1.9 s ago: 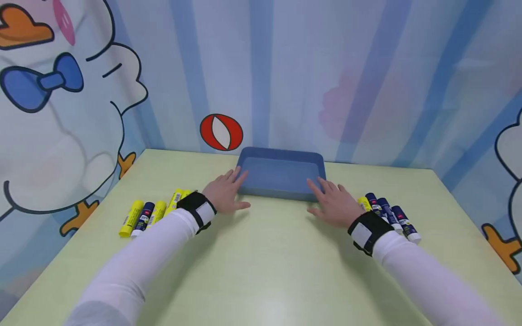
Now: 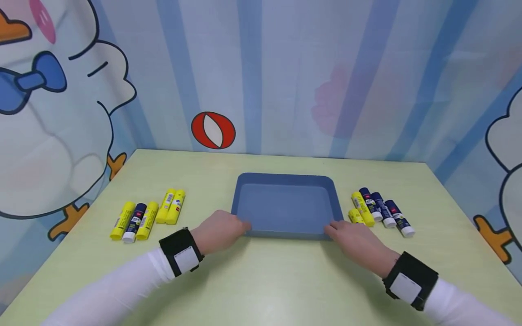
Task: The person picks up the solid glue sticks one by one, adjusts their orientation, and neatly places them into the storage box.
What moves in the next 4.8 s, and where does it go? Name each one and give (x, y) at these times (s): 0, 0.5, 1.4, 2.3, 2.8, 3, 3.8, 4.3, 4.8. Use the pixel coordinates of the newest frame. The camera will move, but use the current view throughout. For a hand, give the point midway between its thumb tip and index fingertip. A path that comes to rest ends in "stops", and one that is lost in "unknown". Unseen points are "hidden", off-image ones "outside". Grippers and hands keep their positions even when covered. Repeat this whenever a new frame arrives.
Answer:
blue plastic storage tray: (286, 206) (287, 214) stops
yellow glue stick: (358, 221) (358, 221) (358, 221) (358, 221) (358, 221) (358, 221) (358, 226) (355, 207) (323, 205)
left hand: (242, 227) (238, 237) (234, 200) (235, 212) (236, 211) (236, 212) (234, 213) (235, 212) (246, 190)
right hand: (327, 231) (330, 241) (330, 246) (326, 246) (358, 215) (361, 226) (357, 233) (355, 217) (327, 208)

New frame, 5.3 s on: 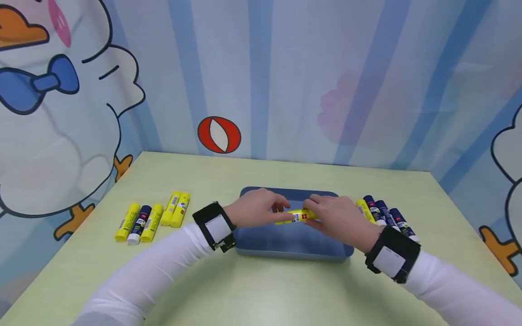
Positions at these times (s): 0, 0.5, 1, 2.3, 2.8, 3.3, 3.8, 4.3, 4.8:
yellow glue stick: (295, 216) (291, 218) (276, 217) hidden (247, 223) (244, 222) stops
left hand: (289, 212) (285, 219) (270, 217) (255, 210) (253, 213) (249, 211) (253, 205) (238, 198) (240, 212)
right hand: (303, 216) (298, 217) (311, 206) (333, 214) stops

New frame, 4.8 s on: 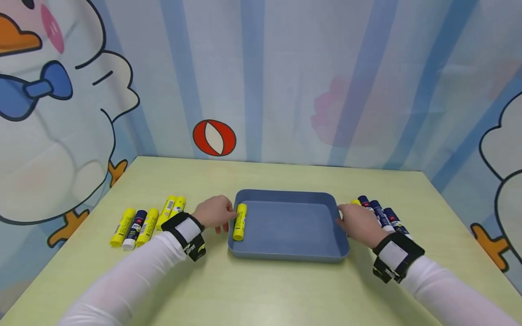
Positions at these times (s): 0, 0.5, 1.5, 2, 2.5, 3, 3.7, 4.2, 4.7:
yellow glue stick: (356, 203) (356, 203) (354, 218) (348, 208) (324, 198) (293, 202) (285, 209) (261, 208) (256, 201)
left hand: (236, 215) (235, 215) (235, 215) (235, 215) (252, 190) (281, 195) (277, 200) (260, 191) (261, 184)
right hand: (330, 214) (346, 189) (347, 212) (342, 203) (324, 192) (297, 199) (292, 206) (326, 206) (332, 221)

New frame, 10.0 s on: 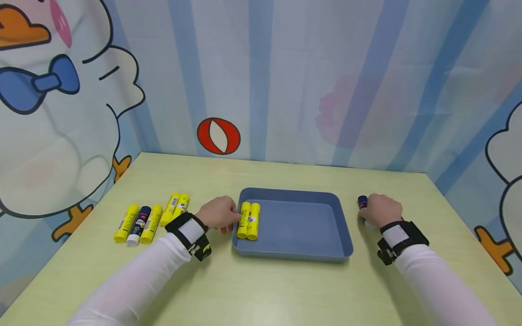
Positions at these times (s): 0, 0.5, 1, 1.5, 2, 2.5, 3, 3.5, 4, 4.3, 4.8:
navy glue stick with white base: (366, 211) (351, 193) (302, 206) (282, 220) (271, 223) (265, 222) stops
right hand: (358, 211) (344, 199) (298, 205) (279, 218) (270, 221) (265, 221) (266, 218) (297, 211) (361, 193) (372, 203) (369, 211)

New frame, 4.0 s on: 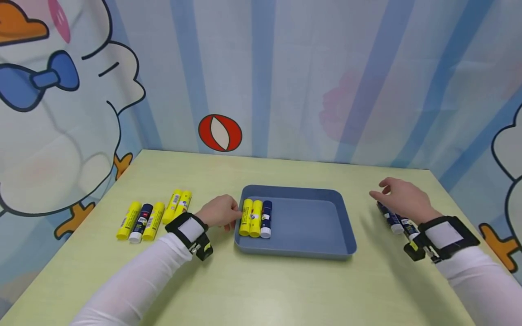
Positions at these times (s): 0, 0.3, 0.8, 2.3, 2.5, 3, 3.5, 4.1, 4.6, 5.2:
navy glue stick with white base: (391, 216) (391, 216) (387, 213) (346, 194) (329, 196) (298, 211) (284, 217) (277, 219) stops
navy glue stick with white base: (409, 227) (409, 227) (409, 227) (409, 227) (409, 227) (409, 227) (409, 227) (409, 227) (409, 227) (457, 215)
right hand: (365, 190) (376, 200) (373, 209) (338, 192) (322, 192) (294, 210) (282, 213) (277, 217) (323, 181) (437, 207)

